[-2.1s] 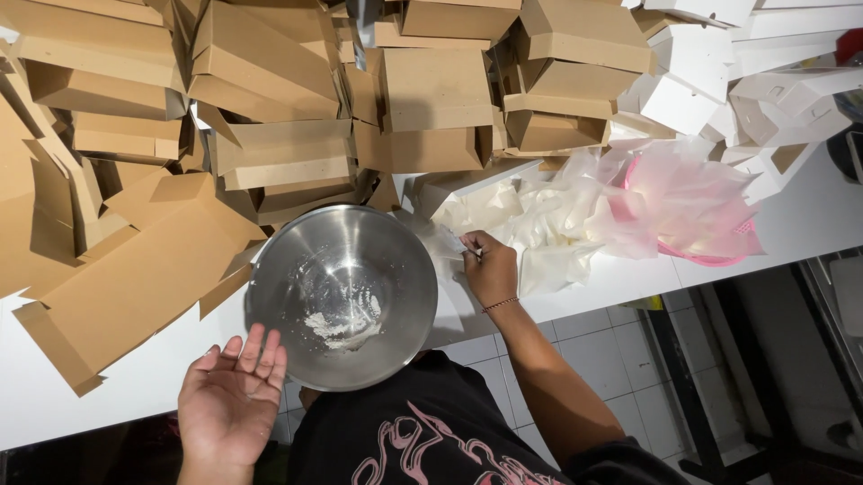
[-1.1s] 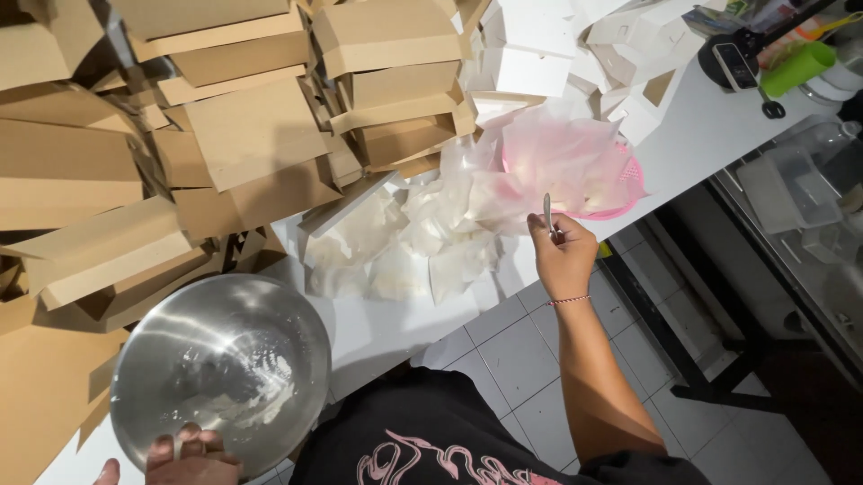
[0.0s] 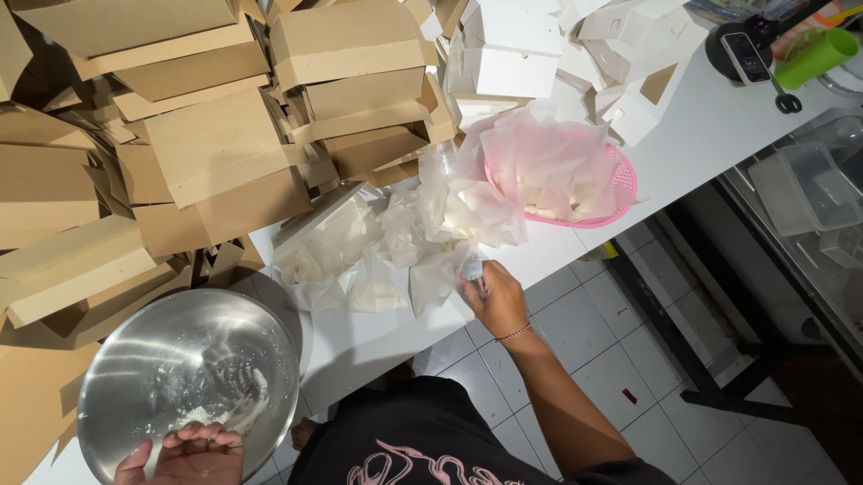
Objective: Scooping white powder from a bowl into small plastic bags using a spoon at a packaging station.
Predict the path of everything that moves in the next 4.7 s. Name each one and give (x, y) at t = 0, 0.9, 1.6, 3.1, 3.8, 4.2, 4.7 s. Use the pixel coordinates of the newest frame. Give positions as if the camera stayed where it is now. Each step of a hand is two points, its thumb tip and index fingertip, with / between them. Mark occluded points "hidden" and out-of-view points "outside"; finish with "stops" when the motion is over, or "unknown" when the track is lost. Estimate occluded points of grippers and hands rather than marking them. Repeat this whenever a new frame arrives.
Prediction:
stainless steel bowl: (189, 391) (189, 391) (189, 391) (189, 391) (185, 417) (172, 422) (180, 395)
metal spoon: (477, 279) (541, 267) (241, 465) (214, 362) hidden hidden hidden
small plastic bag of powder: (454, 269) (486, 263) (190, 482) outside outside outside outside
left hand: (149, 442)/(167, 448) (151, 427)/(166, 435) (101, 477)/(201, 423) outside outside outside outside
right hand: (470, 284)/(481, 284) (510, 269)/(535, 294) outside (231, 370)/(238, 359) (259, 455)/(285, 425) (249, 470)/(266, 445) (251, 457)/(268, 429)

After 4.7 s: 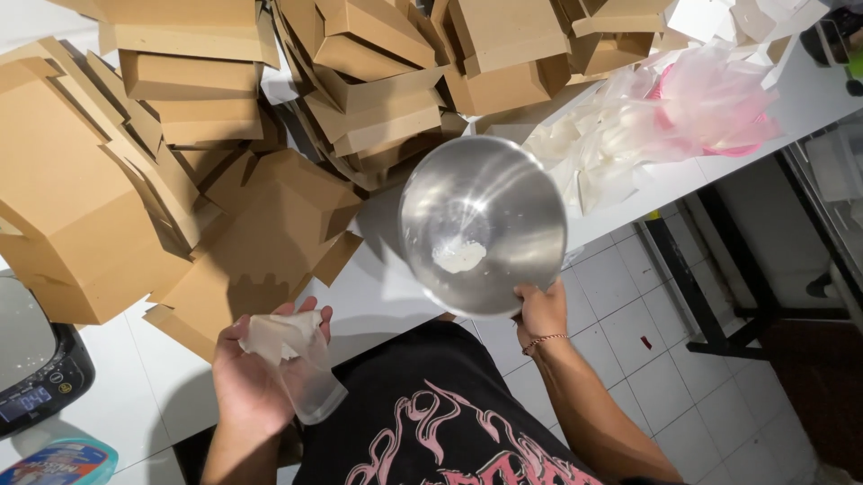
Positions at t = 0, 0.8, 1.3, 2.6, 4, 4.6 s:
stainless steel bowl: (483, 226) (458, 230) stops
metal spoon: hidden (571, 247) (487, 210) (481, 252) (622, 200) (753, 180)
small plastic bag of powder: (295, 360) (332, 329) (343, 338) (391, 263) (522, 211) (637, 211)
left hand: (250, 319)/(288, 310) (265, 305)/(308, 274) (280, 317)/(324, 285) (331, 244)/(364, 224) (478, 215)/(492, 205) (578, 229)/(567, 216)
right hand: (520, 288)/(524, 271) (568, 257)/(565, 273) (506, 218)/(506, 229) (508, 250)/(504, 251) (597, 201)/(616, 207) (744, 178)/(734, 183)

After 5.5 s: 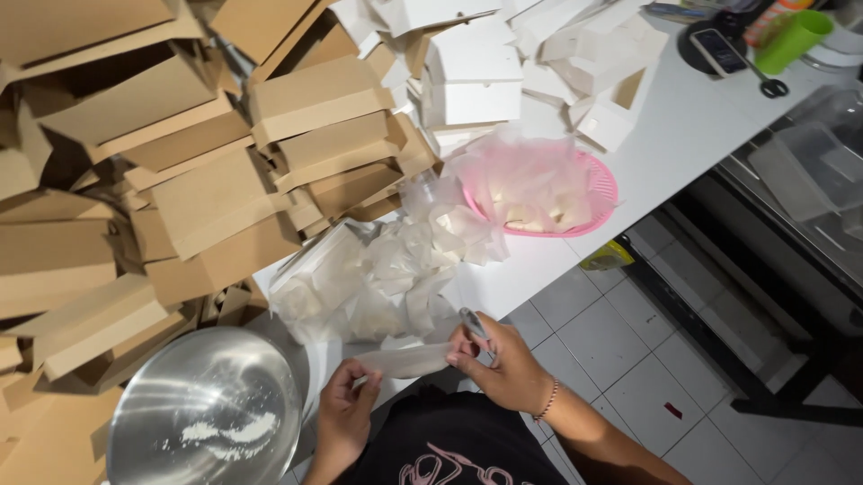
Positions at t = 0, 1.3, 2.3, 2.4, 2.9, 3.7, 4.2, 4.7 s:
metal spoon: (477, 333) (510, 275) (318, 269) (319, 272) (314, 284) (346, 250) (348, 256) (231, 383)
small plastic bag of powder: (405, 361) (472, 275) hidden hidden hidden hidden hidden hidden
small plastic bag of powder: hidden hidden hidden hidden hidden (290, 310) (273, 324) (183, 439)
left hand: (377, 374)/(372, 384) (254, 417)/(258, 418) outside outside outside outside outside/(241, 464) (158, 435)/(219, 398)
right hand: (446, 355)/(451, 353) (493, 299)/(505, 293) (354, 260)/(344, 260) (359, 268)/(342, 268) (319, 288)/(331, 281) (317, 277)/(347, 282) (319, 293)/(352, 296) (200, 434)/(225, 427)

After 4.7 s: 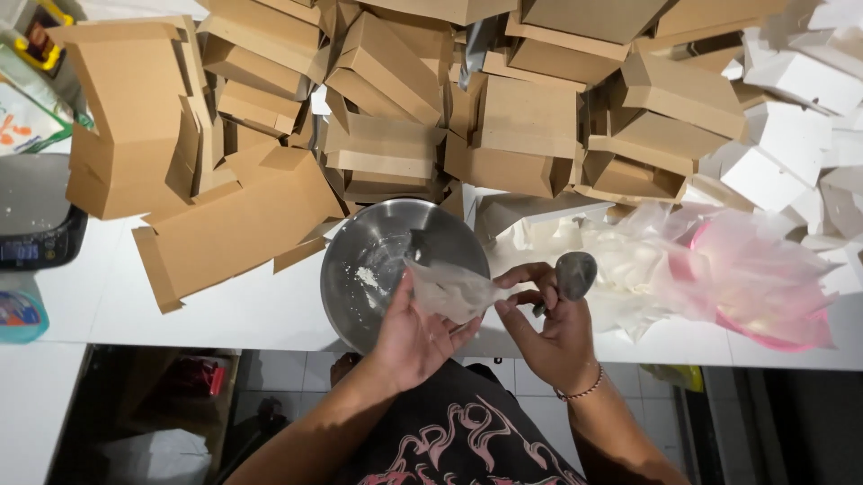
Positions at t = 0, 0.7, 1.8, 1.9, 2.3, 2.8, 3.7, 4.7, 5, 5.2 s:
metal spoon: (568, 282) (329, 327) (400, 265) (403, 266) (385, 261) (392, 273) (445, 289) (380, 285) (374, 266) (351, 252)
small plastic bag of powder: (452, 290) (349, 274) (277, 321) (278, 321) (278, 318) (265, 303) (261, 309) (241, 281) (276, 266) (299, 261)
left hand: (406, 269)/(462, 274) (309, 232)/(367, 244) (254, 283)/(302, 278) (254, 283)/(303, 279) (252, 282)/(299, 276) (234, 272)/(267, 271) (233, 275)/(276, 273) (190, 253)/(249, 248) (230, 240)/(279, 241) (254, 233)/(299, 237)
right hand: (501, 300)/(542, 310) (339, 303)/(333, 325) (400, 254)/(405, 260) (402, 247)/(406, 251) (393, 248)/(395, 250) (405, 267)/(404, 269) (454, 293)/(456, 297) (396, 293)/(389, 285) (399, 277)/(380, 262) (382, 264)/(366, 258)

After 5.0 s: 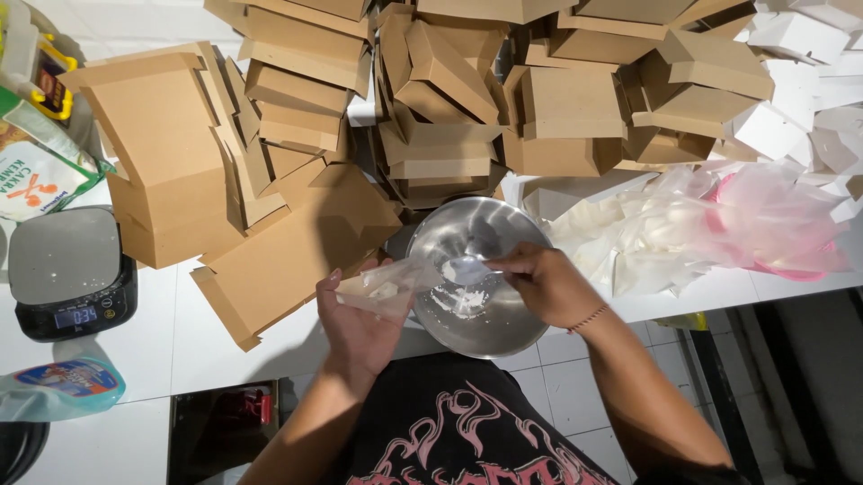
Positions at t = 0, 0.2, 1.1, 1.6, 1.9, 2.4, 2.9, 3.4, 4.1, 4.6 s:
metal spoon: (479, 269) (490, 261) (499, 292) (462, 273) (447, 267) (477, 257) (497, 250) (468, 256) stops
small plastic bag of powder: (384, 286) (403, 277) (337, 297) (323, 319) (334, 321) (391, 292) (377, 291) (338, 316) (342, 315) (347, 313)
left hand: (344, 269)/(374, 261) (363, 257)/(393, 254) (297, 292)/(324, 281) (275, 318)/(308, 301) (284, 320)/(318, 305) (345, 281)/(374, 274) (333, 283)/(360, 274) (289, 319)/(323, 305) (296, 320)/(327, 306) (298, 315)/(331, 300)
right hand: (506, 276)/(483, 264) (527, 267)/(506, 264) (518, 278)/(516, 287) (479, 269)/(474, 275) (462, 264)/(458, 270) (497, 260)/(487, 254) (518, 248)/(506, 249) (471, 261)/(474, 260) (470, 265)/(468, 266) (472, 262)/(466, 262)

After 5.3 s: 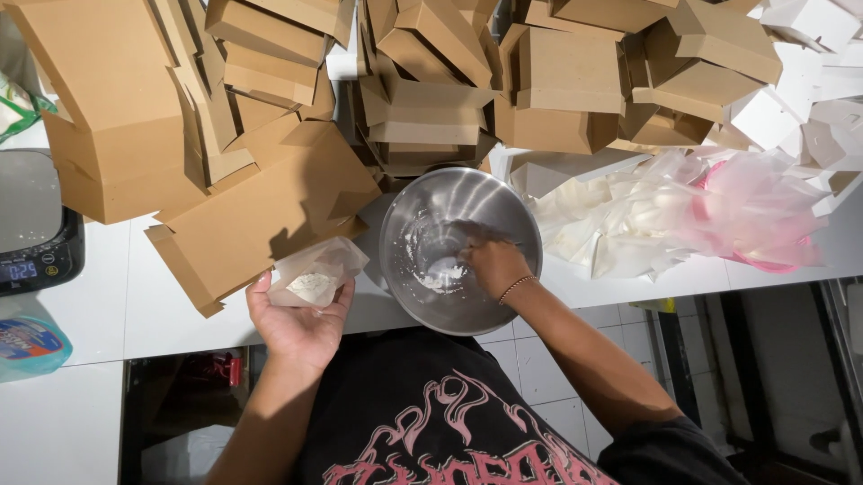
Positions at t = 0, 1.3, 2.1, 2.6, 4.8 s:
metal spoon: (453, 263) (440, 266) (437, 227) (470, 261) outside
small plastic bag of powder: (317, 275) (297, 285) (347, 263) (374, 283) hidden
left hand: (262, 271)/(299, 262) (238, 285)/(279, 270) (291, 254)/(327, 244) (333, 270)/(369, 254) unknown
right hand: (476, 259)/(472, 262) (453, 265)/(447, 266) (462, 230)/(442, 221) (426, 319)/(457, 236) outside

